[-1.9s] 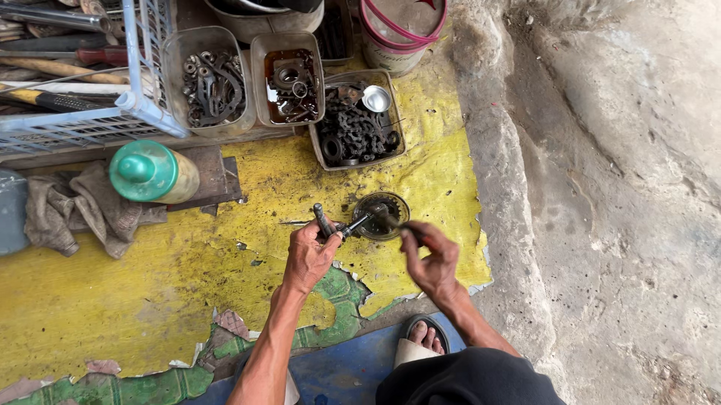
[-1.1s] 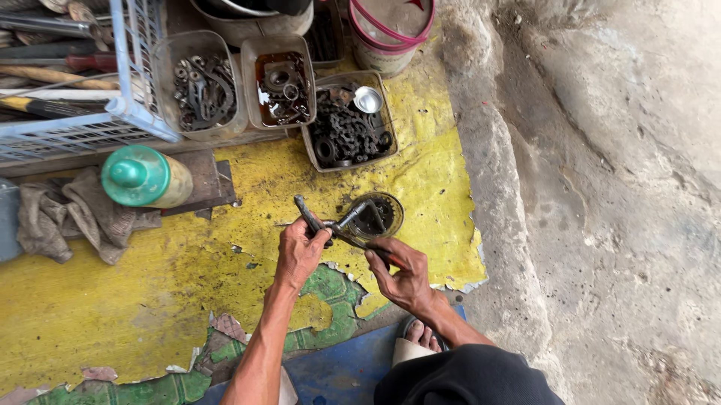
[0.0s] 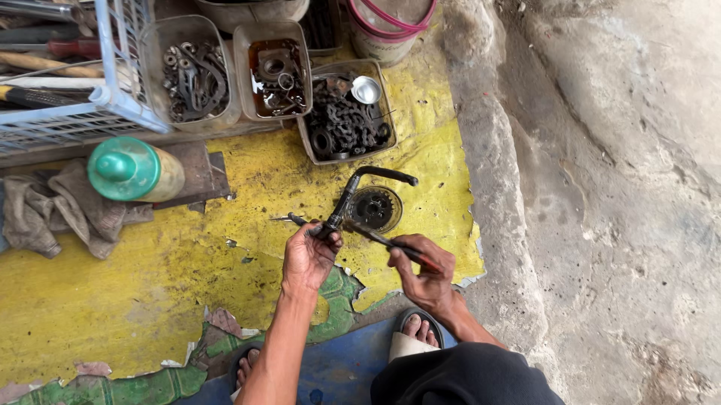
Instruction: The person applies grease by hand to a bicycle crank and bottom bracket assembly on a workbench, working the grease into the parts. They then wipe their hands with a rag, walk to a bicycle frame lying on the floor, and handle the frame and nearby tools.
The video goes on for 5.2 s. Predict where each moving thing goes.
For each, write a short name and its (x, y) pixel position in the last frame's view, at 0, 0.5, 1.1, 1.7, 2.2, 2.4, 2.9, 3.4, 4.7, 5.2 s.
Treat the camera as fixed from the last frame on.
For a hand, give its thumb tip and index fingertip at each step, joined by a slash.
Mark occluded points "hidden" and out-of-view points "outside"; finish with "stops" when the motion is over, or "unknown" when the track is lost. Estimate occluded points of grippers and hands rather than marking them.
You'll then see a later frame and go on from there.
black one-piece bicycle crank: (340, 209) (348, 211) (359, 216) (367, 221) (356, 223) (352, 222) (350, 220) (339, 219) (338, 218) (360, 220)
red-handled brush: (397, 246) (397, 240) (410, 242) (405, 247) (402, 239) (418, 225) (381, 250) (397, 225) (410, 230) (412, 238)
left hand: (318, 223)/(321, 227) (323, 228)/(325, 224) (344, 230)/(340, 237) (354, 235)/(343, 235) (339, 233)/(333, 242) (335, 229)/(329, 237) (320, 227)/(322, 231) (312, 226)/(316, 231) (317, 238)/(314, 243) (342, 233)/(337, 230)
right hand: (394, 248)/(392, 242) (394, 243)/(393, 236) (404, 243)/(403, 236) (403, 248)/(403, 243) (402, 240)/(400, 237) (410, 228)/(410, 224) (384, 250)/(382, 245) (395, 227)/(392, 222) (414, 230)/(414, 225) (407, 240)/(407, 233)

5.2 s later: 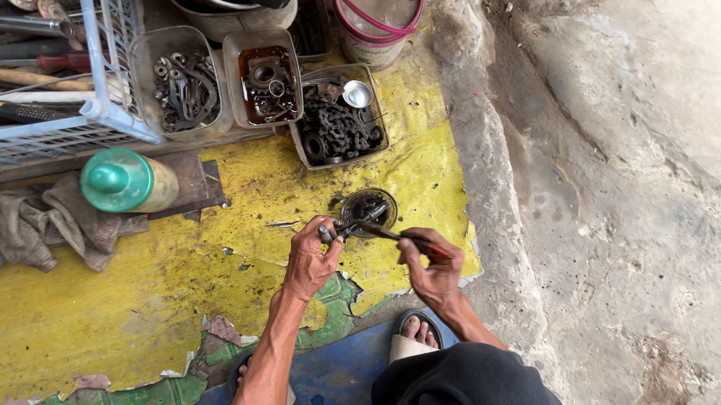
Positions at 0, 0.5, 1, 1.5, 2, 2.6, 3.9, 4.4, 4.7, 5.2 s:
black one-piece bicycle crank: (356, 224) (358, 217) (333, 208) (340, 217) (363, 214) (365, 213) (355, 206) (356, 210) (366, 221) (362, 220)
red-handled brush: (408, 240) (384, 247) (396, 213) (387, 223) (386, 230) (417, 228) (408, 236) stops
left hand: (339, 237)/(333, 234) (338, 233)/(335, 226) (309, 223)/(308, 230) (311, 229)/(318, 232) (343, 230)/(351, 232) (354, 233)/(350, 237) (335, 208)/(341, 215) (335, 223)/(342, 227) (333, 222)/(334, 228) (324, 215)/(331, 216)
right hand: (403, 241)/(403, 235) (387, 248)/(388, 241) (379, 221)/(390, 217) (381, 224)/(383, 214) (377, 230)/(379, 225) (407, 223)/(405, 222) (396, 233)/(398, 230) (404, 233)/(402, 229) (401, 229)/(396, 231) (407, 232)/(408, 229)

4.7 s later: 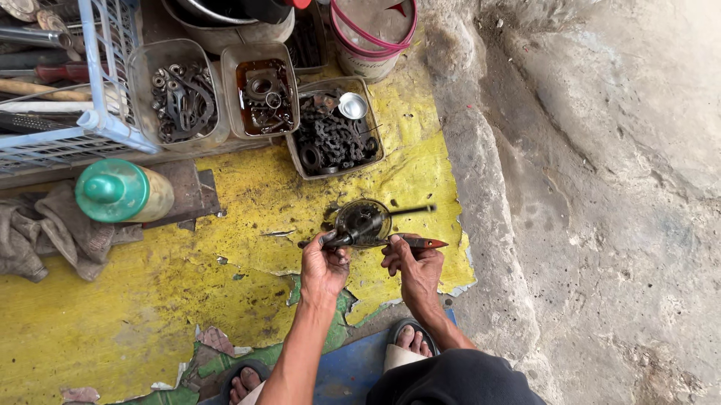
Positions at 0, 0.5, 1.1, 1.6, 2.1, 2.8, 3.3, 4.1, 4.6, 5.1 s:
black one-piece bicycle crank: (360, 231) (357, 229) (350, 229) (350, 228) (358, 225) (367, 226) (368, 230) (346, 247) (284, 213) (285, 183)
red-handled brush: (409, 242) (405, 244) (386, 235) (388, 230) (405, 241) (392, 250) (408, 223) (383, 245) (328, 206) (318, 191)
small round clear bowl: (364, 223) (364, 223) (364, 223) (364, 223) (364, 223) (364, 223) (366, 226) (346, 245) (283, 213) (284, 184)
left hand: (328, 231)/(329, 237) (319, 224)/(326, 225) (312, 221)/(318, 225) (328, 244)/(317, 231) (339, 229)/(342, 232) (342, 228)/(346, 233) (346, 235)/(328, 230) (326, 262)/(320, 249) (264, 227)/(256, 214) (260, 193)/(254, 174)
right hand: (395, 238)/(391, 240) (402, 241)/(402, 238) (378, 238)/(383, 235) (382, 230)/(389, 229) (398, 241)/(399, 236) (391, 246)/(391, 241) (388, 231)/(413, 211) (363, 256)/(368, 256) (309, 219)/(317, 216) (302, 191)/(311, 194)

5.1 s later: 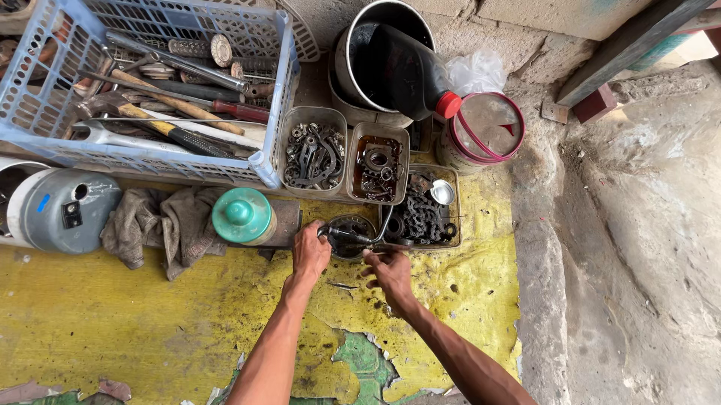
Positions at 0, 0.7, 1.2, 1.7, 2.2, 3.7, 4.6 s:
red-handled brush: (377, 252) (367, 248) (360, 260) (371, 258) (387, 243) (373, 198) (373, 197)
left hand: (322, 238)/(321, 219) (325, 251)/(320, 224) (326, 254)/(322, 220) (334, 260)/(325, 221) (351, 253)/(350, 250) (301, 232)/(335, 228) (277, 276)/(269, 258)
right hand: (364, 249)/(368, 253) (365, 254)/(365, 244) (361, 266)/(358, 254) (369, 261)/(366, 253) (388, 239)/(389, 232) (380, 211)/(377, 177) (384, 257)/(385, 234)

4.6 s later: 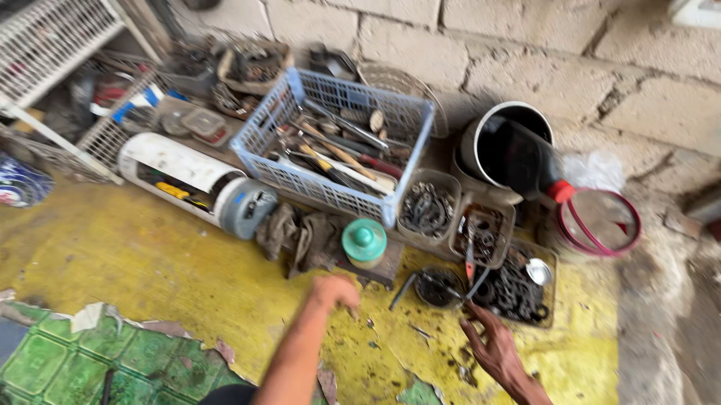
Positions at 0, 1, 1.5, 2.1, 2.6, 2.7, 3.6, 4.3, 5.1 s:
red-handled brush: (470, 256) (470, 256) (470, 256) (470, 256) (470, 256) (470, 256) (470, 256) (470, 256) (459, 300)
dirty gray-brown rag: (300, 241) (292, 288) (294, 290) (301, 307) (319, 300) (305, 296) (291, 296) stops
left hand: (360, 308)/(355, 290) (304, 331)/(307, 312) (261, 288)/(317, 285) (307, 295)/(321, 288) (262, 301)/(311, 302) (251, 292)/(301, 288) (407, 280)/(414, 299) (403, 256)/(415, 280) (391, 272)/(412, 282)
right hand: (463, 322)/(468, 300) (308, 261)/(297, 269) (297, 291)/(301, 290) (296, 290)/(295, 275) (317, 265)/(326, 254) (298, 274)/(325, 247) (434, 315)/(435, 314) (464, 290)/(477, 283) (458, 304)/(458, 304)

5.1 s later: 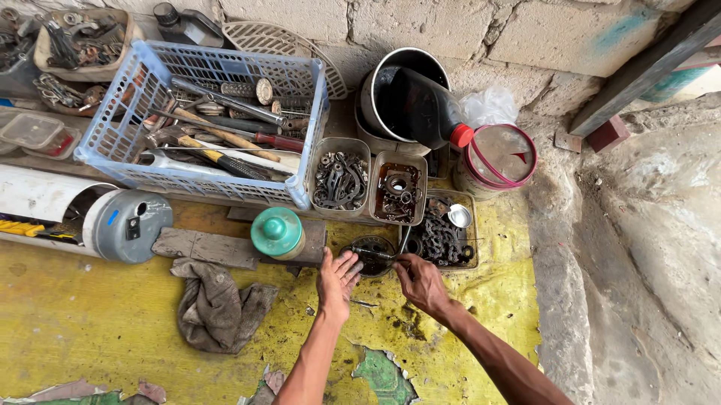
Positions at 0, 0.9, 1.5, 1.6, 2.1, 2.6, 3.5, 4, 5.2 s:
red-handled brush: (394, 261) (397, 262) (404, 278) (381, 303) (414, 266) (394, 279) (375, 294) (399, 269) (397, 261)
left hand: (325, 251)/(349, 253) (337, 254)/(355, 252) (311, 248)/(359, 244) (308, 248)/(358, 240) (308, 245)/(366, 243) (324, 248)/(366, 249) (340, 251)/(379, 242) (326, 252)/(368, 246) (349, 259)/(367, 256)
right hand: (396, 263)/(397, 262) (412, 271)/(407, 265) (414, 282)/(407, 275) (409, 297)/(399, 293) (427, 274)/(422, 267) (413, 274)/(410, 269) (391, 302)/(380, 300) (413, 274)/(406, 270) (408, 265)/(405, 259)

